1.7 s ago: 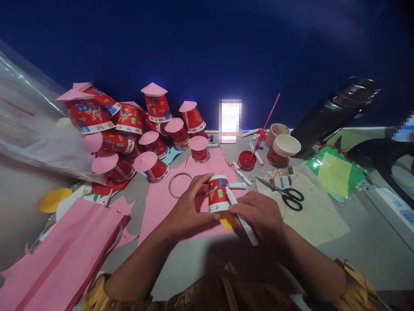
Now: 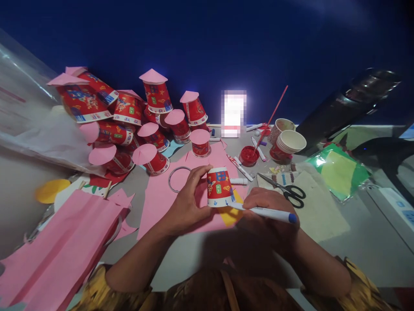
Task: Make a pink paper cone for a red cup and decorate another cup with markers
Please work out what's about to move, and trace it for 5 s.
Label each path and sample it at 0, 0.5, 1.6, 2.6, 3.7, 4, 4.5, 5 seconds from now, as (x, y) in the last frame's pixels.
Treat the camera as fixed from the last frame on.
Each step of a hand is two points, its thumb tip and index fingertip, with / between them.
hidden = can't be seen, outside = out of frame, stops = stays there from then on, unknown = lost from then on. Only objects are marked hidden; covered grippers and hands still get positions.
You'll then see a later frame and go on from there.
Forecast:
red patterned paper cup with white rim: (220, 187) (220, 187) (216, 185) (217, 186) (216, 185) (212, 181) (219, 175) (216, 174)
white marker with blue tip: (264, 213) (265, 212) (264, 202) (257, 208) (267, 204) (264, 191) (252, 188) (251, 199)
left hand: (215, 205)/(213, 168) (215, 205)/(213, 168) (208, 203)/(211, 166) (206, 205)/(211, 167) (211, 202)/(210, 166) (218, 195)/(206, 163) (224, 188)/(214, 157) (225, 184)/(207, 156)
right hand: (245, 210)/(243, 214) (246, 208)/(244, 214) (249, 197)/(248, 197) (242, 206)/(239, 204) (250, 201)/(247, 201) (253, 190)/(246, 186) (250, 205)/(245, 188) (262, 187)/(260, 184)

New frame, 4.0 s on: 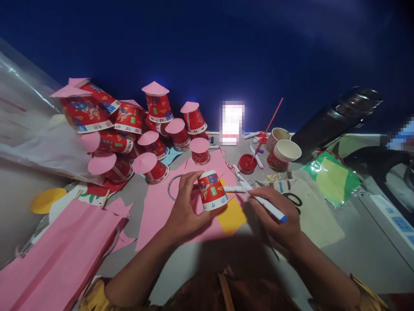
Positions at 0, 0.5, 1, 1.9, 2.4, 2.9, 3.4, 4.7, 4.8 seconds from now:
red patterned paper cup with white rim: (212, 191) (219, 185) (216, 184) (222, 195) (219, 191) stops
white marker with blue tip: (263, 201) (250, 196) (250, 208) stops
white marker with red-stained tip: (239, 176) (239, 176) (239, 176) (238, 168) (284, 147) (265, 155) (265, 155) (259, 201) (260, 207)
left hand: (218, 204)/(206, 173) (224, 197)/(215, 168) (224, 194)/(207, 166) (223, 203)/(213, 176) (224, 198)/(210, 173) (224, 194)/(208, 170) (224, 194)/(208, 170) (222, 202)/(213, 171) (221, 202)/(214, 172)
right hand: (252, 200)/(246, 196) (249, 213)/(244, 196) (260, 195)/(258, 192) (242, 173)/(246, 176) (280, 148)/(279, 147) (261, 154)/(257, 157) (262, 152)/(258, 158) (257, 199)/(253, 198) (258, 206)/(253, 204)

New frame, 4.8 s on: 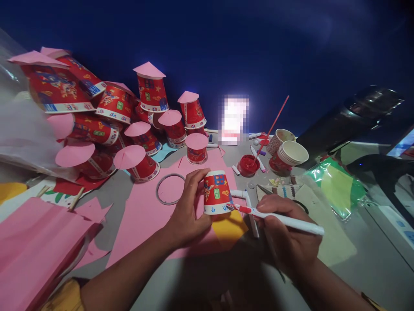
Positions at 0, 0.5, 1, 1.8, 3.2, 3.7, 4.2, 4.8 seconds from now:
white marker with red-stained tip: (278, 219) (277, 226) (279, 225) (283, 222) (285, 223) (287, 222) (286, 221) (289, 223)
right hand: (266, 216)/(260, 213) (258, 223)/(255, 221) (260, 222)/(259, 220) (265, 217)/(261, 217) (268, 217)/(263, 217) (269, 215)/(264, 216) (268, 213)/(264, 215) (269, 217)/(265, 217)

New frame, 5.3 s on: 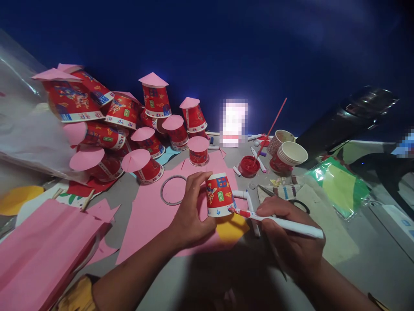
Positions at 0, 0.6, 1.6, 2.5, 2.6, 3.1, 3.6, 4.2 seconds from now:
white marker with red-stained tip: (277, 222) (278, 220) (279, 224) (280, 224) (279, 224) (282, 224) (290, 213) (288, 223)
left hand: (221, 211)/(216, 175) (221, 212)/(216, 175) (220, 214)/(218, 176) (218, 214)/(219, 178) (218, 214)/(219, 178) (219, 213)/(218, 177) (229, 217)/(212, 173) (229, 216)/(219, 177)
right hand: (260, 218)/(256, 217) (263, 215)/(259, 217) (263, 218)/(259, 220) (263, 216)/(259, 221) (263, 217)/(259, 221) (268, 217)/(264, 219) (271, 207)/(265, 200) (265, 217)/(267, 221)

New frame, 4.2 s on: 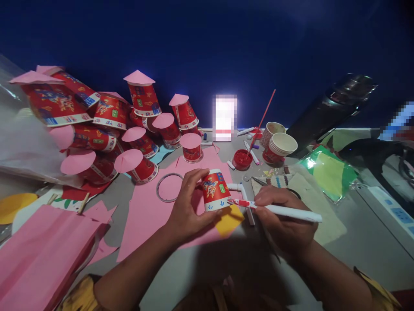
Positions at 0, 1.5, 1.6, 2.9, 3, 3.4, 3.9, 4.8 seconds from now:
white marker with red-stained tip: (275, 210) (269, 213) (268, 213) (270, 213) (269, 213) (270, 212) (269, 217) (273, 213)
right hand: (255, 206)/(256, 209) (247, 208)/(249, 213) (246, 209)/(248, 214) (249, 209)/(252, 213) (249, 210)/(251, 214) (249, 208)/(252, 214) (249, 215)/(251, 219) (252, 210)/(254, 215)

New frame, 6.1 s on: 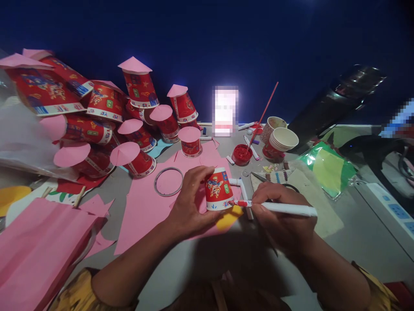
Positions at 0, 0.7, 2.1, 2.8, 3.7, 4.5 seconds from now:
red patterned paper cup with white rim: (219, 189) (216, 191) (215, 196) stops
white marker with red-stained tip: (274, 207) (268, 214) (266, 216) (261, 218) (261, 216) (263, 221)
left hand: (226, 207)/(216, 170) (227, 209)/(215, 171) (232, 217)/(220, 174) (229, 215)/(221, 175) (233, 216)/(221, 173) (229, 212)/(220, 174)
right hand: (251, 203)/(255, 210) (247, 213)/(248, 216) (245, 214)/(245, 219) (242, 216)/(240, 222) (244, 213)/(243, 221) (245, 218)/(243, 225)

